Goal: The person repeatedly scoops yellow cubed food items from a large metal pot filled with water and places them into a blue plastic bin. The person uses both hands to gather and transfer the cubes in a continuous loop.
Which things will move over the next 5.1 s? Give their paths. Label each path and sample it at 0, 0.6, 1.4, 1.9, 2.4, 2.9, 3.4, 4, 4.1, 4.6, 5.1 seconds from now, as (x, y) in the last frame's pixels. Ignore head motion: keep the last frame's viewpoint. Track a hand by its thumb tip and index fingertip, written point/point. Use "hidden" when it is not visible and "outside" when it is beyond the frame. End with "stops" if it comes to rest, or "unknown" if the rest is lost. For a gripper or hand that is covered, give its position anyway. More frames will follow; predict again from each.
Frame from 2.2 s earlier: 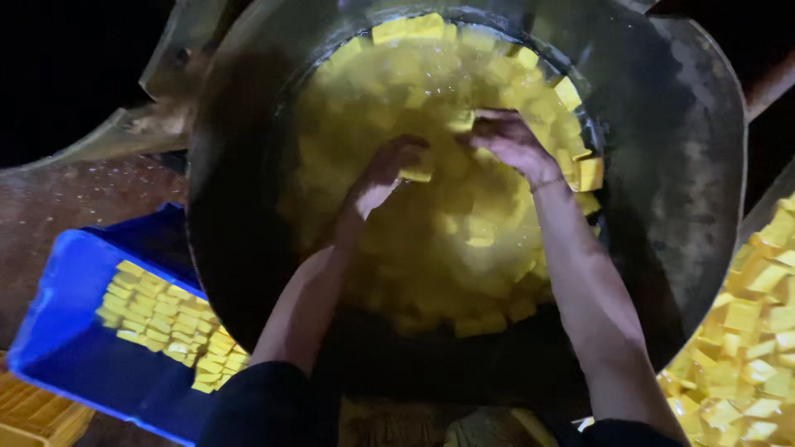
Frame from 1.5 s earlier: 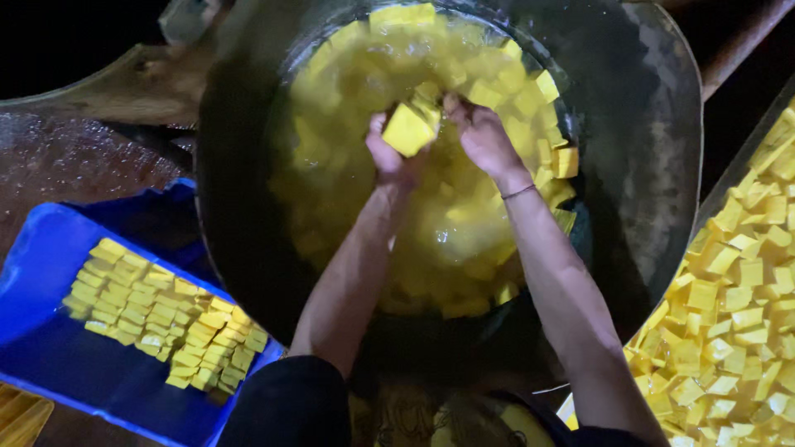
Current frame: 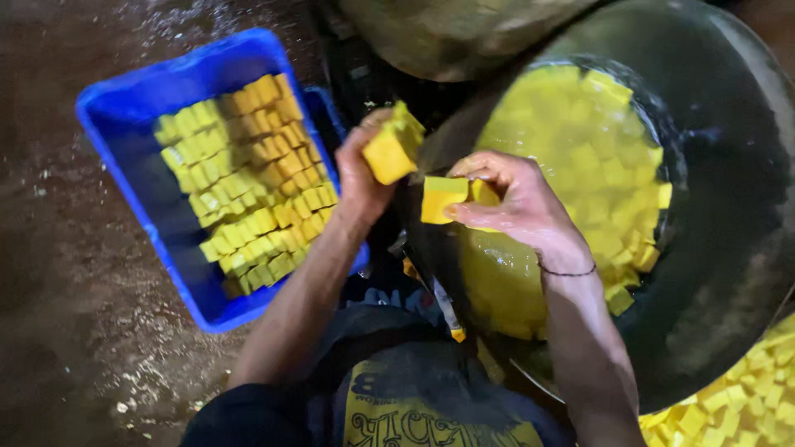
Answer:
stack of yellow tofu cubes: (393, 147) (325, 209) (253, 214) hidden hidden hidden hidden hidden hidden hidden hidden
stack of yellow tofu cubes: hidden hidden hidden hidden hidden hidden (602, 189) (580, 191) (575, 172) (588, 101) (492, 83)
left hand: (370, 128)/(391, 112) (301, 169)/(332, 167) (279, 246)/(232, 232) (541, 202)/(557, 174) (450, 226)/(452, 220) (546, 238)/(534, 228) (569, 179)/(574, 180) (573, 159)/(589, 161) (570, 145)/(589, 146) (581, 78)/(596, 64) (464, 57)/(491, 36)
right hand: (452, 216)/(449, 174) (289, 218)/(287, 157) (246, 181)/(257, 173) (557, 258)/(573, 230) (487, 250)/(493, 236) (602, 192)/(606, 193) (605, 193)/(607, 176) (608, 173)/(596, 170) (601, 186)/(591, 183) (517, 201)/(519, 196) (485, 195)/(487, 202)

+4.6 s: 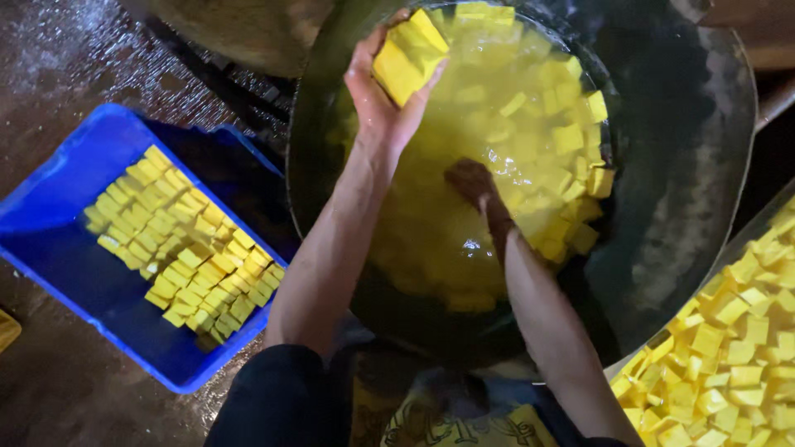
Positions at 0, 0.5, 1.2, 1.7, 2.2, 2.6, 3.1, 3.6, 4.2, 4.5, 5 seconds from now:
stack of yellow tofu cubes: (409, 56) (259, 91) (226, 216) (191, 221) (197, 229) hidden hidden hidden hidden hidden hidden
stack of yellow tofu cubes: hidden hidden hidden hidden hidden hidden hidden hidden (500, 157) (478, 158) (438, 81)
left hand: (385, 35)/(400, 12) (209, 79)/(234, 43) (219, 188)/(247, 162) (262, 238)/(245, 225) (250, 252)/(229, 226) (407, 195)/(429, 172) (409, 228)/(421, 209) (452, 190)/(462, 171) (471, 132)/(479, 126) (473, 112)/(489, 117) (414, 51)/(441, 37)
right hand: (425, 173)/(428, 167) (386, 180)/(395, 186) (201, 251)/(182, 178) (170, 239)/(187, 209) (191, 234)/(198, 212) (454, 216)/(472, 189) (460, 202)/(457, 190) (508, 112)/(511, 88) (508, 150)/(510, 138) (484, 136)/(495, 127) (464, 160)/(477, 134)

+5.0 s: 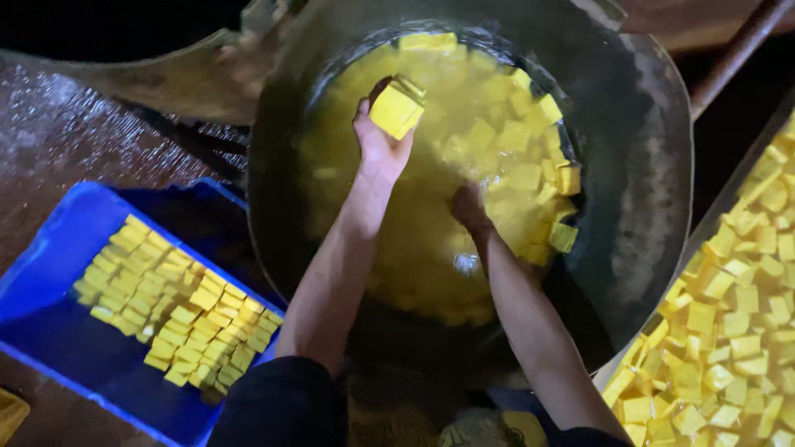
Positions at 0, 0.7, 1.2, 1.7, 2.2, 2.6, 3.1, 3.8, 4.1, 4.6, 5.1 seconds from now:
stack of yellow tofu cubes: (397, 108) (254, 124) (251, 209) (226, 259) (171, 299) (199, 313) hidden hidden hidden hidden hidden
stack of yellow tofu cubes: hidden hidden hidden hidden hidden hidden hidden hidden hidden (476, 170) (449, 169)
left hand: (367, 88)/(390, 71) (193, 146)/(208, 105) (190, 222)/(205, 195) (168, 270)/(194, 242) (213, 320)/(191, 314) (204, 311)/(165, 326) (420, 219)/(424, 204) (436, 220)/(442, 222) (455, 149)/(449, 154) (443, 145)/(437, 133) (427, 149)/(444, 140)
right hand: (435, 178)/(444, 152) (389, 204)/(394, 187) (299, 247)/(290, 219) (154, 313)/(95, 261) (118, 339)/(133, 298) (151, 306)/(168, 285) (433, 236)/(446, 210) (454, 205)/(454, 202) (475, 135)/(467, 120) (475, 176)/(478, 155) (444, 147)/(446, 136)

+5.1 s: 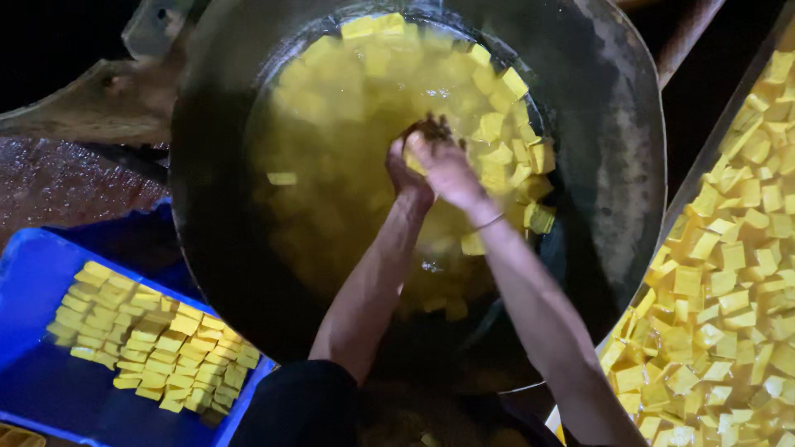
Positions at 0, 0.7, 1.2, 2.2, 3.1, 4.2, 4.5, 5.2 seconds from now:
stack of yellow tofu cubes: (420, 154) (342, 108) (133, 196) (143, 306) hidden hidden hidden hidden
left hand: (394, 135)/(411, 122) (314, 91)/(321, 68) (85, 224)/(70, 160) (157, 282)/(197, 243) (178, 264)/(119, 263) (439, 164)/(441, 159) (425, 168)/(424, 167) (415, 120)/(432, 113)
right hand: (410, 132)/(411, 119) (391, 164)/(406, 151) (342, 208)/(337, 203) (133, 321)/(138, 303) (166, 393)/(160, 350) (468, 147)/(466, 143) (457, 103)/(456, 106) (438, 148)/(444, 135)

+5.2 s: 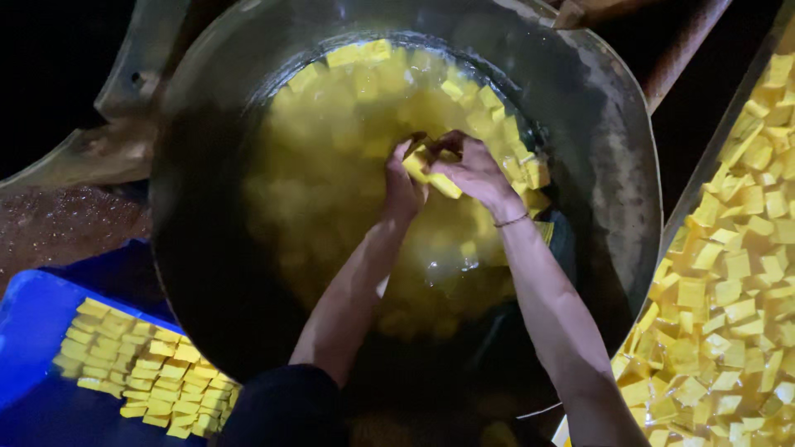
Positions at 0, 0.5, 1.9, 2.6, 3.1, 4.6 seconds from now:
stack of yellow tofu cubes: (426, 166) (390, 132) (155, 322) (74, 376) (96, 350) hidden
left hand: (405, 135)/(422, 126) (362, 110)/(379, 95) (136, 304)/(151, 267) (167, 336)/(155, 336) (192, 349)/(151, 358) (424, 167)/(435, 152)
right hand: (429, 164)/(435, 149) (446, 174)/(446, 142) (122, 378)/(110, 337) (47, 397)/(75, 369) (93, 383)/(105, 350) (436, 117)/(445, 116)

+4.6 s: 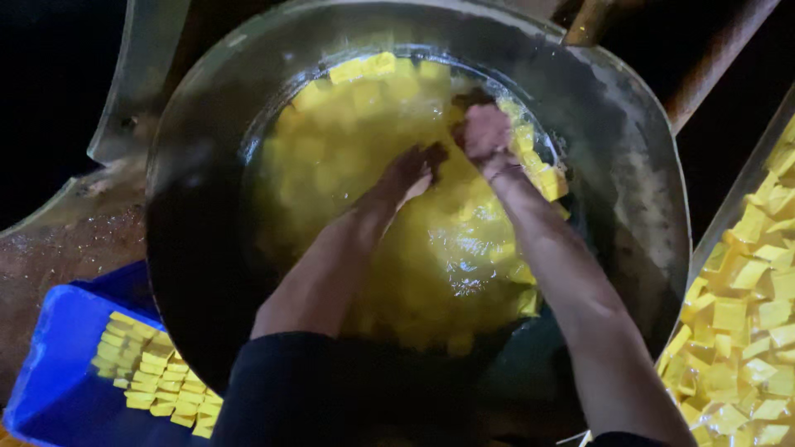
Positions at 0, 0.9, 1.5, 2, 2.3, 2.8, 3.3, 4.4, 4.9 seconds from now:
stack of yellow tofu cubes: hidden (423, 183) (325, 143) (229, 200) (126, 294) (173, 355) (143, 347) hidden hidden
left hand: (438, 170)/(449, 154) (393, 150)/(418, 140) (283, 136)/(290, 97) (181, 214)/(165, 153) (83, 328)/(55, 262) (169, 323)/(163, 280) (160, 323)/(174, 290) (366, 264)/(373, 236) (398, 258)/(396, 253)
right hand: (449, 120)/(458, 118) (407, 177)/(415, 146) (449, 213)/(442, 190) (362, 238)/(368, 235) (360, 253)/(360, 245) (129, 430)/(129, 381) (135, 359)/(136, 338) (394, 292)/(407, 260) (445, 239)/(444, 241)

